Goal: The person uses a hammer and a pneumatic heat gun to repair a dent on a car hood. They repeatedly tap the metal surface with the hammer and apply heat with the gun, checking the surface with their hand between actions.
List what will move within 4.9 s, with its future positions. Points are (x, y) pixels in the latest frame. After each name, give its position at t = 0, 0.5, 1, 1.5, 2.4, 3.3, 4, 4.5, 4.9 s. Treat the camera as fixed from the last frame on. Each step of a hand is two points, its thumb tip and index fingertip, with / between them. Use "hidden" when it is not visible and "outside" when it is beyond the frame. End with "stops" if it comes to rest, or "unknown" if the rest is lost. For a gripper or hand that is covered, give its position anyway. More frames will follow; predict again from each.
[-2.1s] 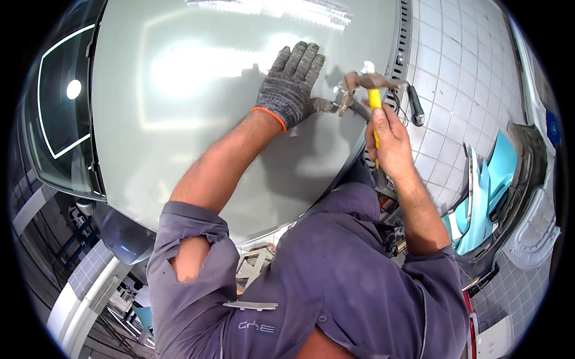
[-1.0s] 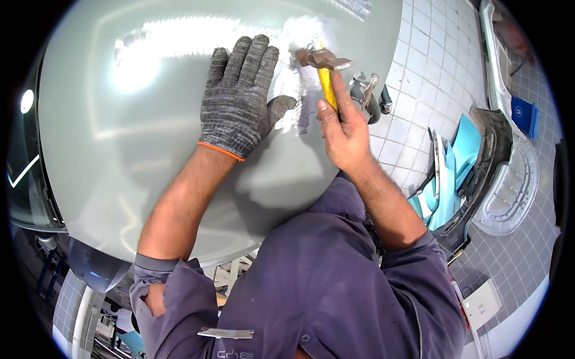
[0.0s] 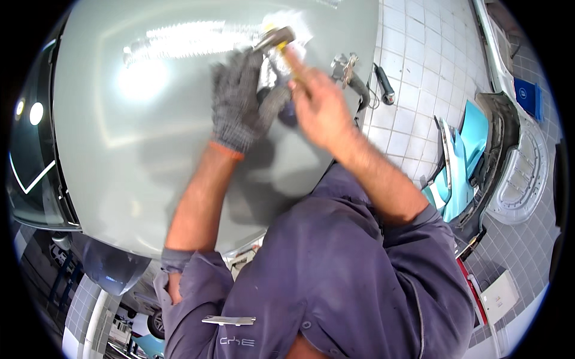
yellow-handled hammer: (293, 63) (187, 200) (186, 189) (184, 190) (278, 128) (312, 58) (305, 59) stops
left hand: (285, 91)/(262, 54) (156, 178)/(175, 186) (157, 159)/(175, 170) (158, 155)/(173, 175) (256, 95)/(262, 85) (276, 51)/(259, 15) (272, 51)/(256, 18) (271, 55)/(254, 17) (269, 52)/(249, 16)
right hand: (290, 90)/(288, 53) (254, 69)/(304, 32) (257, 94)/(309, 64) (226, 74)/(281, 30) (281, 119)/(266, 131) (303, 67)/(313, 47) (299, 73)/(308, 52) (296, 69)/(305, 44) (296, 68)/(309, 41)

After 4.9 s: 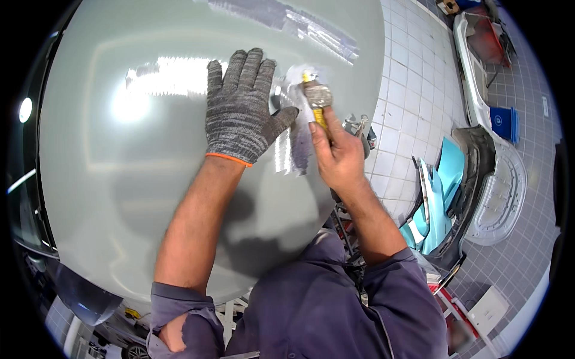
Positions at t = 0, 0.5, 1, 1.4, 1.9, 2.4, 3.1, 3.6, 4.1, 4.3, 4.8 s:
yellow-handled hammer: (320, 118) (323, 122) (323, 132) (326, 138) (329, 135) (341, 135) (257, 259) (201, 268) (186, 235) (191, 235) (190, 242)
left hand: (283, 108)/(271, 65) (283, 103)/(271, 68) (277, 101)/(281, 76) (271, 96)/(279, 78) (266, 91)/(271, 70) (254, 94)/(239, 64) (263, 254)/(252, 243) (214, 269)/(202, 259) (188, 240)/(173, 227) (190, 236)/(178, 222) (195, 238)/(185, 225)
right hand: (312, 130)/(324, 100) (318, 134)/(327, 111) (313, 142)/(323, 117) (316, 144)/(325, 118) (313, 141)/(320, 114) (313, 140)/(316, 109) (260, 188)/(255, 136) (292, 205)/(291, 158) (261, 171)/(298, 122) (263, 87)/(322, 70) (286, 76)/(342, 70)

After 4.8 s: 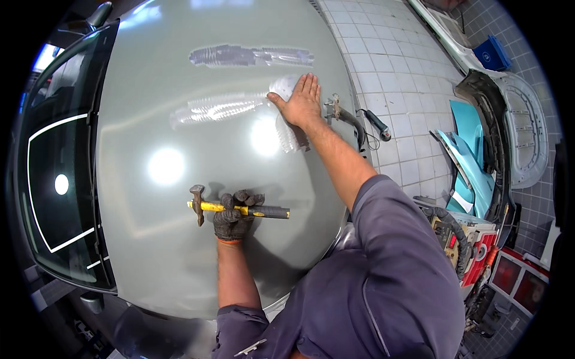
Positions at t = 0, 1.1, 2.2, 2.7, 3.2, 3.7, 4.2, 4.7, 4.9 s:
yellow-handled hammer: (232, 209) (237, 203) (237, 201) (239, 204) (190, 207) (180, 223) stops
dent puller gun with red slide weight: hidden hidden hidden hidden (492, 255) (492, 255) (492, 253) (492, 270) (485, 271)
left hand: (238, 217)/(229, 206) (233, 216)/(225, 206) (236, 211)/(230, 198) (237, 206)/(237, 192) (185, 192)/(190, 197) (253, 162)/(241, 148) (416, 222)/(414, 212) (485, 213)/(478, 211) (500, 217)/(510, 227)
right hand: (271, 94)/(307, 75) (242, 99)/(272, 66) (237, 129)/(253, 90) (224, 119)/(240, 80) (345, 230)/(342, 215) (464, 305)/(456, 306) (471, 284)/(471, 279) (461, 309)/(463, 298) (462, 312)/(462, 298)

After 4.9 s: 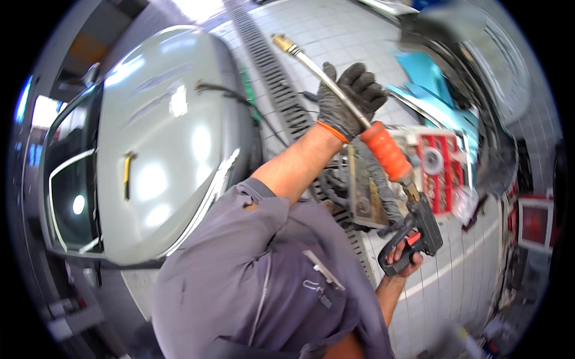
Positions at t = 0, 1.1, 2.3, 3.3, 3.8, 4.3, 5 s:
dent puller gun with red slide weight: (387, 153) (209, 64) (213, 65) (188, 73) (206, 62) (208, 64) (193, 67)
left hand: (325, 64)/(359, 64) (195, 69)/(203, 61) (189, 67)/(193, 63) (169, 81)/(172, 85) (187, 71)/(187, 75) (189, 65)/(193, 61) (175, 76)/(177, 77)
right hand: (420, 255)/(411, 230) (257, 56)/(265, 61) (260, 36)/(267, 50) (255, 49)/(263, 59) (255, 43)/(266, 51) (255, 44)/(269, 49) (264, 73)/(277, 68)

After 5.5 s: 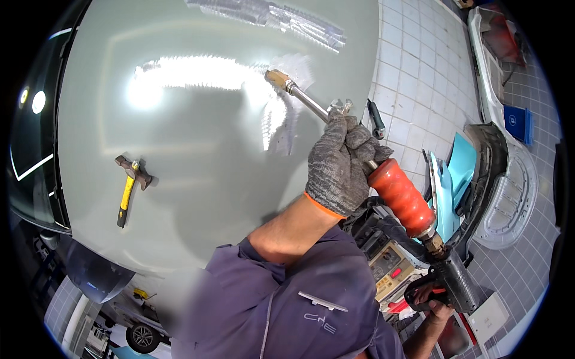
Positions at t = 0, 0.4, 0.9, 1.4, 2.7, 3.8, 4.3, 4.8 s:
dent puller gun with red slide weight: (401, 197) (398, 191) (392, 191) (397, 196) (403, 179) (418, 202) (405, 210) (412, 200)
left hand: (337, 111)/(355, 120) (366, 120)/(379, 133) (358, 115)/(372, 134) (352, 117)/(357, 127) (396, 124)/(403, 139) (411, 144)/(415, 152) (363, 109)/(363, 141) (369, 117)/(373, 129)
right hand: (427, 296)/(435, 281) (426, 300)/(435, 284) (426, 300)/(438, 283) (422, 300)/(436, 281) (430, 304)/(440, 288) (432, 304)/(442, 287) (429, 309)/(438, 292) (446, 298)/(443, 279)

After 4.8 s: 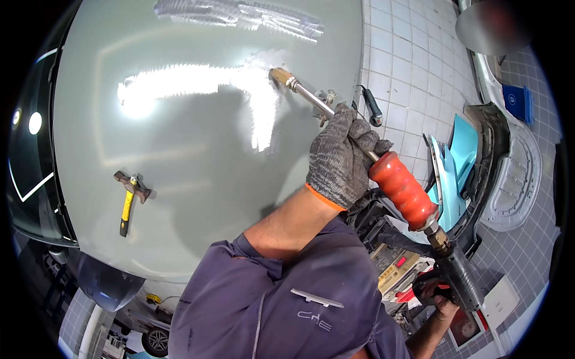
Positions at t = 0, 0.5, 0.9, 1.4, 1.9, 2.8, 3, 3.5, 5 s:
dent puller gun with red slide weight: (402, 190) (407, 193) (394, 197) (412, 178) (406, 179) (390, 197) (399, 187) (406, 182) (403, 191)
left hand: (346, 107)/(351, 120) (375, 119)/(384, 127) (313, 91)/(325, 129) (365, 126)/(367, 116) (360, 122)/(353, 111) (299, 89)/(317, 122) (322, 94)/(335, 119) (338, 98)/(342, 127) (330, 91)/(330, 128)
right hand: (447, 291)/(444, 270) (453, 293)/(448, 272) (450, 298)/(443, 277) (454, 293)/(450, 271) (451, 293)/(450, 269) (443, 297)/(446, 273) (442, 297)/(445, 272) (443, 295)/(444, 271) (439, 300)/(440, 278)

